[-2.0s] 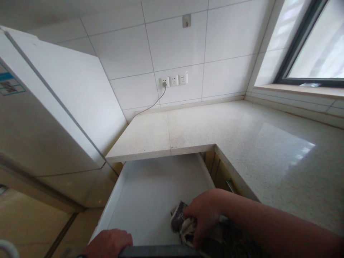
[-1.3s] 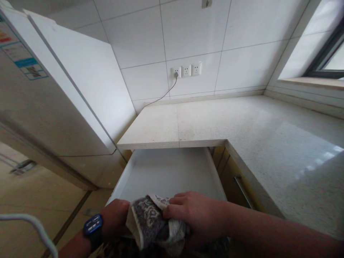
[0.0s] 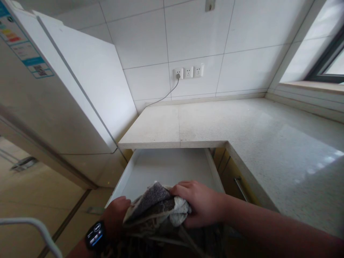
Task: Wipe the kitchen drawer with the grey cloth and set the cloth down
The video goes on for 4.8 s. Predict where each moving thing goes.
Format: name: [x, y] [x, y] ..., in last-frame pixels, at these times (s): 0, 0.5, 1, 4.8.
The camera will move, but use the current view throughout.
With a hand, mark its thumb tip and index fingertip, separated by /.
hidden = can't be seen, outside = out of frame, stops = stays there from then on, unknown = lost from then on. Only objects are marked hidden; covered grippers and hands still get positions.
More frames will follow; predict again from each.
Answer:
grey patterned cloth: [157, 206] [165, 190] [167, 193] [124, 162]
yellow-fronted white drawer with metal bar handle: [168, 174] [169, 166] [161, 168] [169, 163]
left hand: [139, 212]/[131, 216] [146, 183]/[144, 182] [141, 230]/[150, 209] [132, 160]/[130, 157]
right hand: [180, 223]/[169, 199] [183, 208]/[177, 187] [181, 207]/[177, 190] [221, 172]/[221, 174]

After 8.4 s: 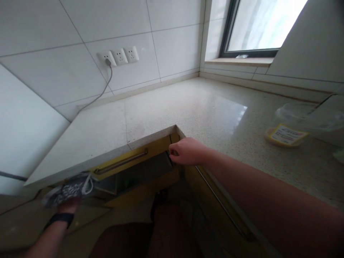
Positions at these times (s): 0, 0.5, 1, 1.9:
grey patterned cloth: [69, 191] [141, 169] [157, 191] [171, 152]
left hand: [86, 185]/[87, 185] [148, 165]/[148, 162] [161, 190]/[165, 185] [107, 157]/[102, 142]
right hand: [172, 156]/[174, 155] [173, 157]/[172, 153] [177, 196]/[156, 172] [171, 153]/[179, 149]

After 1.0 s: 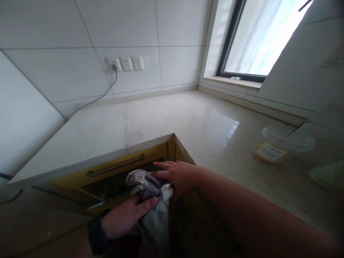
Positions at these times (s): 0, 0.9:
grey patterned cloth: [152, 199] [167, 159]
left hand: [156, 197]/[159, 192] [102, 160]/[99, 143]
right hand: [170, 204]/[151, 178] [168, 161]/[175, 157]

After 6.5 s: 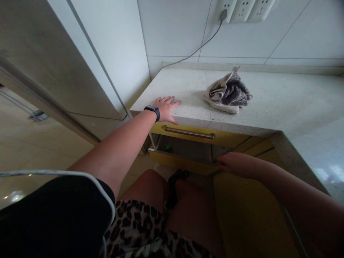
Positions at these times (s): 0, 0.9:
right hand: [219, 167]/[222, 167] [266, 129]/[268, 119]

